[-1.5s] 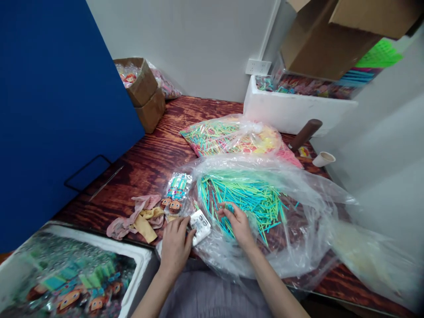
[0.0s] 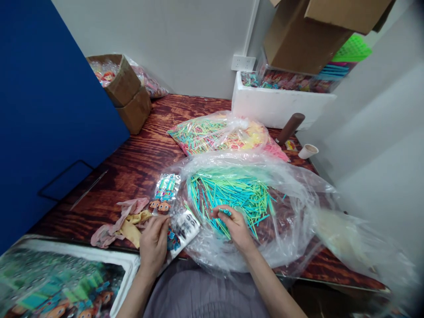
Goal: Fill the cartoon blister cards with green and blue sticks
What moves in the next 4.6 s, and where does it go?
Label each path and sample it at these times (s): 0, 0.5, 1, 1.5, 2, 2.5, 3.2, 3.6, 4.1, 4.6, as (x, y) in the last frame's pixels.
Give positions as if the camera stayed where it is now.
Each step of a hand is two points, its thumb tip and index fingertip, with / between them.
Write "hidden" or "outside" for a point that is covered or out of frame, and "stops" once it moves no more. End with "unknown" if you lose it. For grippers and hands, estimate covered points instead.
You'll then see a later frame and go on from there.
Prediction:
cartoon-printed foil pouch: (180, 233) (183, 233) (198, 246) (195, 249) (198, 241) (189, 237) (171, 188) (165, 194) stops
bunch of blue sticks: (225, 213) (234, 204) (226, 196) (221, 207) (203, 223) (193, 225) (172, 185) hidden hidden hidden
left hand: (170, 222)/(172, 219) (182, 221)/(186, 219) (201, 224)/(205, 227) (201, 226)/(205, 232) (199, 224)/(203, 222) (188, 218)/(189, 217) (170, 183)/(168, 177) (172, 212)/(175, 205) (206, 242)/(215, 235) (196, 237)/(204, 233)
right hand: (218, 212)/(214, 210) (233, 202)/(231, 207) (228, 186)/(223, 188) (220, 199)/(216, 202) (214, 210)/(209, 200) (205, 216)/(198, 212) (221, 217)/(217, 219) (225, 225)/(228, 225) (224, 211)/(229, 213) (225, 195)/(226, 195)

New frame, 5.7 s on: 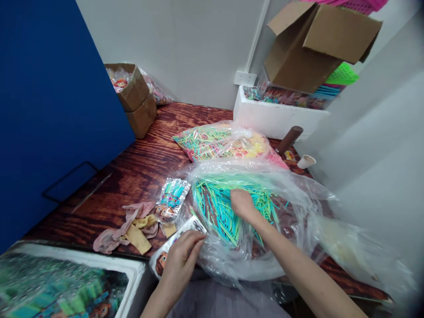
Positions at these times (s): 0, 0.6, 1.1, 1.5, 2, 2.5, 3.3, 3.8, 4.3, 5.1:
cartoon-printed foil pouch: (169, 249) (169, 249) (169, 249) (169, 249) (169, 249) (193, 231) (190, 236) (192, 237) (196, 243) (206, 248)
bunch of blue sticks: hidden (235, 188) (218, 202) (215, 216) (214, 223) (216, 226) (224, 225) (226, 226) (226, 226) (225, 214)
left hand: (202, 241)/(207, 240) (202, 239)/(207, 239) (200, 234)/(205, 231) (215, 225)/(215, 204) (194, 229)/(196, 222) (190, 232)/(185, 224) (174, 232)/(177, 224) (182, 226)/(181, 229) (191, 228)/(195, 228) (206, 228)/(210, 229)
right hand: (234, 197)/(232, 197) (233, 190)/(235, 196) (214, 205)/(212, 208) (212, 220)/(206, 214) (212, 225)/(204, 224) (213, 225)/(207, 224) (218, 224)/(212, 223) (222, 225)/(213, 223) (220, 224)/(213, 223) (222, 211)/(220, 212)

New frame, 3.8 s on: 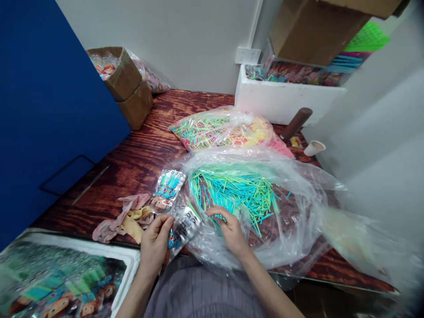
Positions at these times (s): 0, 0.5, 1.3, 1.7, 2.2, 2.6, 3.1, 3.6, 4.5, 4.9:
cartoon-printed foil pouch: (181, 231) (183, 237) (194, 242) (197, 235) (197, 236) (195, 238) (169, 190) (173, 186) (165, 193) (165, 193)
bunch of blue sticks: (219, 218) (219, 218) (215, 207) (202, 221) (202, 223) (200, 226) (172, 183) (174, 184) hidden hidden
bunch of green and blue sticks: hidden hidden hidden hidden hidden hidden hidden hidden (228, 198) (222, 224)
left hand: (173, 219)/(174, 221) (182, 220)/(187, 220) (197, 220)/(202, 221) (199, 217)/(203, 215) (199, 219)/(200, 216) (198, 221)/(199, 219) (169, 182)/(171, 182) (170, 184)/(168, 179) (187, 196)/(190, 189) (219, 207)/(221, 193)
right hand: (215, 217)/(206, 215) (213, 216)/(206, 215) (211, 204)/(210, 205) (211, 208)/(204, 206) (207, 216)/(200, 210) (207, 220)/(201, 218) (217, 212)/(211, 215) (226, 186)/(231, 182) (227, 196)/(229, 200) (210, 222)/(214, 224)

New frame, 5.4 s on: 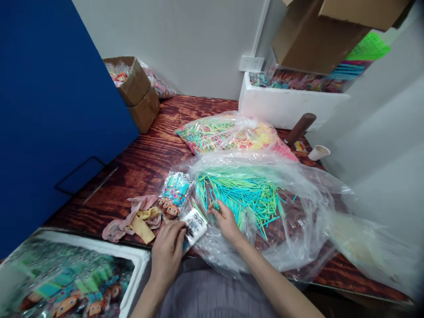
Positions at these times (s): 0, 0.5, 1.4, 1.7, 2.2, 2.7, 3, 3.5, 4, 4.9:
cartoon-printed foil pouch: (192, 229) (189, 230) (185, 237) (181, 239) (185, 235) (185, 242) (195, 252) (200, 265) (207, 271) (206, 257)
bunch of green and blue sticks: (215, 207) (216, 212) (216, 212) (215, 213) (216, 214) (215, 214) (228, 201) (220, 219) (221, 230) (210, 246)
left hand: (186, 232)/(187, 224) (186, 234)/(178, 222) (172, 230)/(177, 222) (169, 230)/(171, 228) (174, 223)/(179, 213) (180, 224)/(181, 235) (196, 233)/(197, 244) (203, 242)/(200, 258) (209, 248)/(209, 263) (205, 239)/(212, 232)
right hand: (211, 210)/(209, 211) (213, 212)/(208, 214) (212, 213)/(207, 215) (212, 215)/(206, 215) (212, 216)/(206, 216) (212, 213)/(209, 213) (230, 193)/(228, 193) (219, 210)/(217, 211) (215, 225)/(211, 226) (218, 242)/(213, 246)

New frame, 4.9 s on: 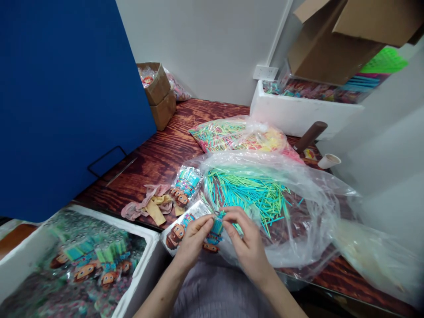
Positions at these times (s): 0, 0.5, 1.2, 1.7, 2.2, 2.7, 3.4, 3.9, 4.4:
cartoon-printed foil pouch: (213, 233) (213, 236) (218, 248) (191, 220) (193, 180) (194, 181) (188, 185) stops
bunch of green and blue sticks: (218, 224) (215, 229) (220, 240) (194, 208) (194, 179) (194, 180) (190, 181) stops
left hand: (213, 220)/(218, 218) (215, 221)/(220, 225) (222, 227)/(226, 230) (199, 193)/(196, 200) (192, 171)/(192, 178) (190, 170)/(189, 170) (194, 210)/(197, 208) (205, 213)/(208, 211) (210, 217)/(212, 217)
right hand: (226, 221)/(221, 223) (221, 222)/(220, 226) (229, 233)/(227, 235) (245, 208)/(241, 207) (255, 163)/(254, 151) (244, 203)/(241, 204) (240, 205)/(235, 204) (236, 194)/(232, 195) (234, 193)/(230, 194)

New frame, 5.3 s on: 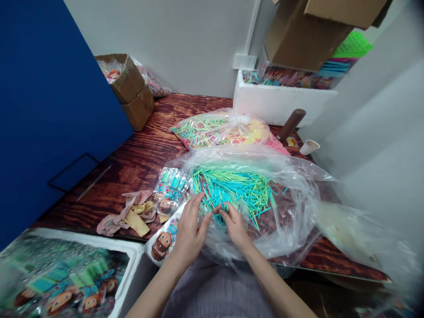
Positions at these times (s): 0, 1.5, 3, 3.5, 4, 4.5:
cartoon-printed foil pouch: (168, 237) (183, 224) (202, 248) (197, 249) (198, 242) (195, 241)
bunch of green and blue sticks: (222, 209) (223, 224) (227, 193) (218, 210) (208, 228) (202, 232)
left hand: (209, 214)/(208, 196) (176, 220)/(174, 222) (205, 229)/(210, 230) (203, 230)/(210, 229) (202, 229)/(205, 225) (198, 226)/(201, 226)
right hand: (220, 209)/(217, 211) (221, 227)/(211, 222) (227, 186)/(225, 187) (213, 208)/(210, 211) (213, 229)/(205, 215) (208, 231)/(202, 232)

